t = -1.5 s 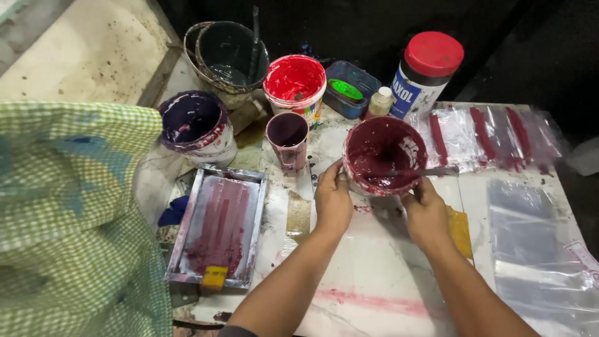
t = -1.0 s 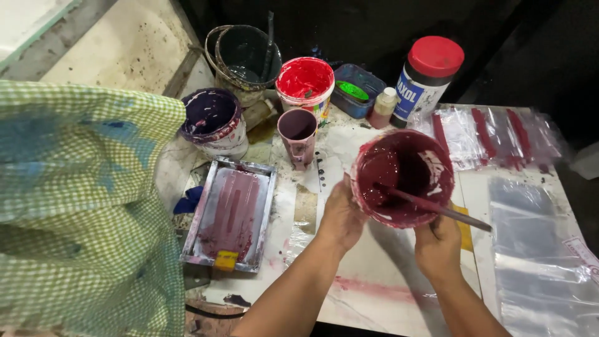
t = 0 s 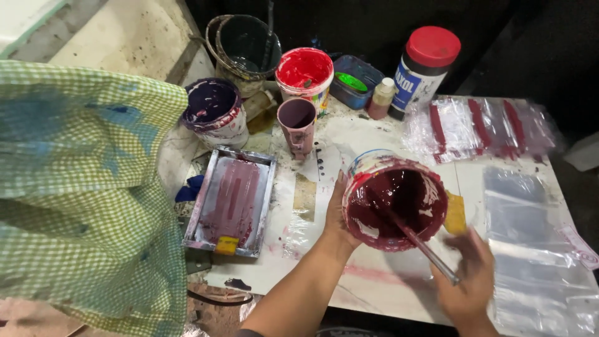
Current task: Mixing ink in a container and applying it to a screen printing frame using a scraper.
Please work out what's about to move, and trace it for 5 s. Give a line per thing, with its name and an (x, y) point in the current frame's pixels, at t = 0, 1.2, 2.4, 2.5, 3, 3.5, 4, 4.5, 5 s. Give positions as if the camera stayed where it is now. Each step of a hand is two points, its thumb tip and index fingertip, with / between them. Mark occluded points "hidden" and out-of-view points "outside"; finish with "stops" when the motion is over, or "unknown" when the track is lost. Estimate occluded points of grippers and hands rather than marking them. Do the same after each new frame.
white tub of maroon ink: (394, 199) (405, 217) (390, 214) (390, 215) (389, 216) stops
ink-stained stirring stick: (421, 245) (436, 266) (409, 260) (432, 252) (414, 263) (422, 260) (429, 241) (388, 252) (428, 252)
left hand: (346, 172)/(375, 173) (357, 189)/(379, 188) (345, 188)/(371, 186) (344, 187)/(366, 186) (343, 189)/(365, 187) (343, 190)/(362, 186) (341, 189)/(362, 186) (341, 191)/(369, 188) (338, 188)/(358, 185)
right hand: (434, 262)/(472, 230) (448, 279)/(436, 265) (410, 274)/(407, 258) (438, 267)/(438, 252) (421, 273)/(413, 261) (428, 267)/(423, 260) (433, 257)/(434, 240) (393, 275)/(388, 254) (433, 265)/(432, 249)

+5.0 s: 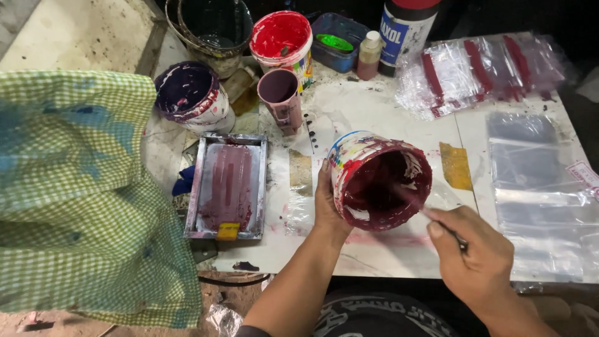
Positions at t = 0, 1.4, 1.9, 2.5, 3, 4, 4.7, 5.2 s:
right hand: (432, 225)/(431, 209) (438, 224)/(434, 211) (446, 226)/(448, 215) (427, 229)/(427, 219) (429, 226)/(427, 217) (429, 228)/(428, 217) (442, 233)/(432, 225) (436, 236)/(431, 227)

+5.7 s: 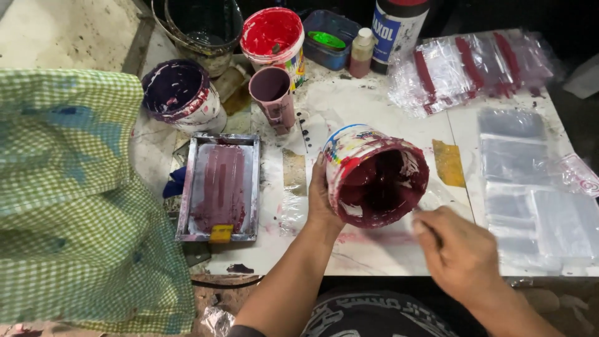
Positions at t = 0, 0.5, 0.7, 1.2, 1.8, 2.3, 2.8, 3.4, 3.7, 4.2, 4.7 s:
ink-stained stirring stick: (414, 212) (420, 204) (419, 208) (419, 206) (409, 214) (409, 215) (414, 196) (404, 196) (394, 225) (419, 216) (415, 221)
left hand: (323, 154)/(351, 149) (321, 154)/(349, 150) (322, 153)/(347, 145) (321, 153)/(347, 148) (323, 153)/(345, 145) (322, 153)/(346, 148) (322, 156)/(346, 151) (323, 157)/(342, 152) stops
right hand: (416, 226)/(415, 222) (424, 220)/(422, 212) (435, 224)/(429, 216) (435, 222)/(429, 214) (413, 227)/(410, 221) (416, 232)/(410, 222) (418, 215)/(416, 202) (408, 222)/(407, 206) (401, 243)/(395, 231) (435, 237)/(425, 229) (427, 237)/(420, 228)

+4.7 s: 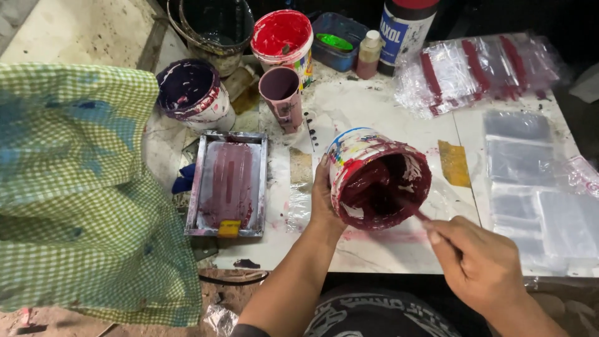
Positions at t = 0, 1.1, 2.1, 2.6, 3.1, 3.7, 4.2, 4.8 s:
ink-stained stirring stick: (421, 217) (428, 208) (424, 211) (422, 221) (417, 224) (429, 207) (429, 209) (414, 226)
right hand: (433, 233)/(426, 224) (447, 221)/(436, 210) (449, 223)/(435, 215) (446, 236)/(435, 223) (439, 240)/(427, 228) (438, 227)/(434, 214) (438, 229)/(432, 218) (421, 243)/(411, 231)

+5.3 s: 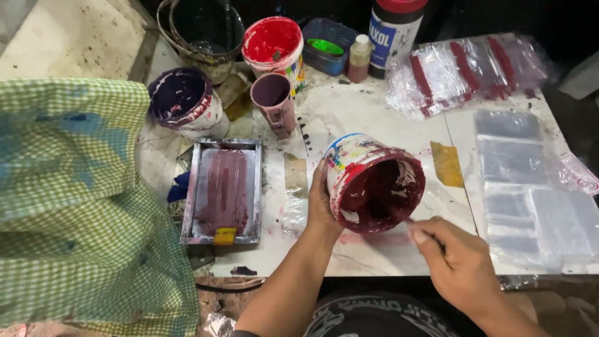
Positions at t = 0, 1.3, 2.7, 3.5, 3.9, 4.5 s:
white tub of maroon ink: (374, 183) (376, 98) (370, 108) stops
ink-stained stirring stick: (409, 222) (412, 128) (403, 106) stops
left hand: (325, 159)/(344, 155) (326, 96)/(333, 108) (320, 140)/(318, 135) (314, 238)/(303, 220) (331, 249)/(317, 226) (327, 247)/(310, 224)
right hand: (418, 234)/(410, 231) (393, 142)/(385, 124) (428, 153)/(426, 131) (458, 236)/(460, 222) (443, 238)/(443, 230) (437, 237)/(443, 225)

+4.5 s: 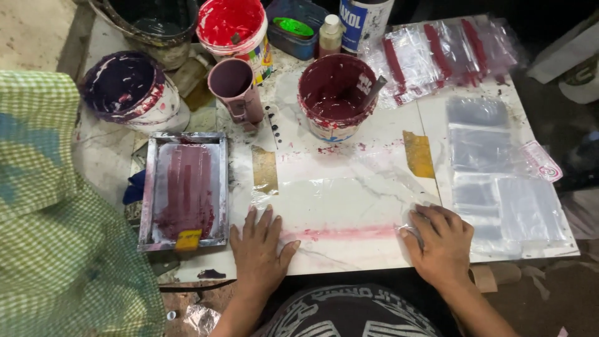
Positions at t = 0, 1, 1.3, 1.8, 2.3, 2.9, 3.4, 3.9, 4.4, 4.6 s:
left hand: (297, 243)/(279, 219) (312, 228)/(300, 206) (307, 230)/(294, 211) (307, 230)/(293, 212) (306, 230)/(290, 211) (307, 229)/(288, 211) (263, 222)/(251, 217) (149, 222)/(128, 223) (144, 223)/(144, 226) (151, 222)/(145, 224)
right hand: (405, 228)/(411, 216) (430, 230)/(430, 218) (424, 227)/(423, 217) (415, 233)/(417, 216) (399, 226)/(406, 209) (401, 226)/(408, 207) (428, 226)/(426, 222) (400, 220)/(401, 220) (390, 219)/(392, 216) (392, 220)/(392, 218)

